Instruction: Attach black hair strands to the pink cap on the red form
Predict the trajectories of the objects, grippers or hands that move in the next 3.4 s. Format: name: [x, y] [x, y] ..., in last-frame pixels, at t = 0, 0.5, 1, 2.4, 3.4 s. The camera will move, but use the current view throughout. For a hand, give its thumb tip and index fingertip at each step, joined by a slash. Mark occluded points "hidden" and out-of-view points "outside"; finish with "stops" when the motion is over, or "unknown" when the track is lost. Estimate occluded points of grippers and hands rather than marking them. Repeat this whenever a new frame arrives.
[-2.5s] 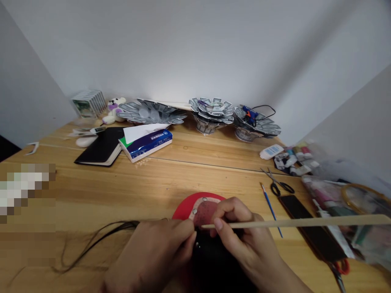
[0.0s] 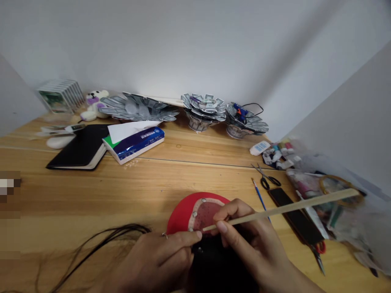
long wooden stick: [281, 210] [281, 211] [288, 240] [288, 223] [283, 219]
thin bundle of black hair strands: [104, 240] [106, 238] hidden [99, 249] [99, 250]
right hand: [219, 223]/[221, 241] [221, 222]/[221, 238] [224, 232]/[220, 242] [217, 228]/[216, 239] [217, 227]/[218, 240]

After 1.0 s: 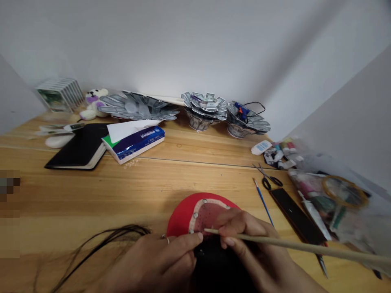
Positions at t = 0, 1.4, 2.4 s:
long wooden stick: [293, 245] [293, 227] [287, 223]
right hand: [225, 235]/[222, 246] [218, 231]/[217, 243] [218, 229]/[219, 244]

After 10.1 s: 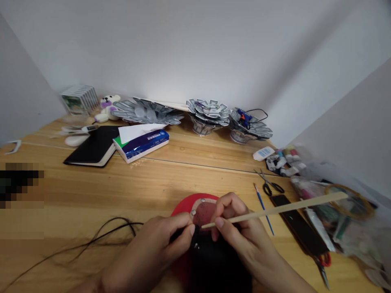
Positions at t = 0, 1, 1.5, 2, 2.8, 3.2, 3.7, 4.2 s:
long wooden stick: [275, 211] [271, 208] [271, 209] [269, 208] [278, 217] [283, 235] [272, 211] [283, 229]
left hand: [194, 225]/[194, 244] [187, 238]/[185, 252] [186, 244]/[194, 255] [192, 229]/[192, 252] [192, 223]/[186, 247] [193, 226]/[188, 249] [190, 219]/[192, 243] [188, 216]/[186, 241]
right hand: [213, 213]/[217, 223] [213, 213]/[217, 222] [212, 212]/[217, 221] [213, 212]/[213, 224] [214, 217]/[216, 228] [216, 225]/[216, 235] [214, 218]/[217, 227] [211, 223]/[211, 236]

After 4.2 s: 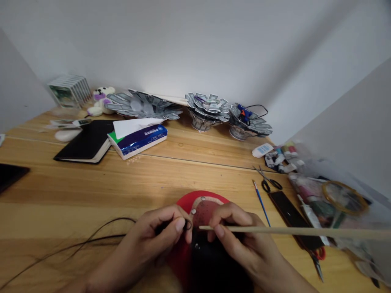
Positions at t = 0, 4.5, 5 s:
thin bundle of black hair strands: [92, 240] hidden [18, 285]

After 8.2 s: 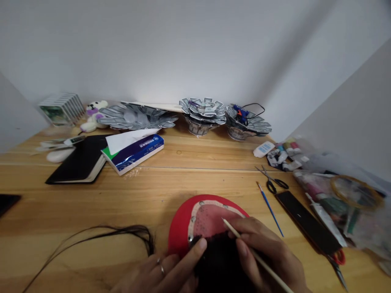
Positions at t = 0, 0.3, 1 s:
long wooden stick: [260, 260] [261, 263] [293, 229]
thin bundle of black hair strands: [101, 234] [92, 240] [101, 232]
left hand: [190, 282]/[199, 248] [189, 261]/[193, 250] [181, 232]/[184, 237]
right hand: [240, 241]/[234, 251] [237, 237]/[237, 243] [246, 196]/[245, 202]

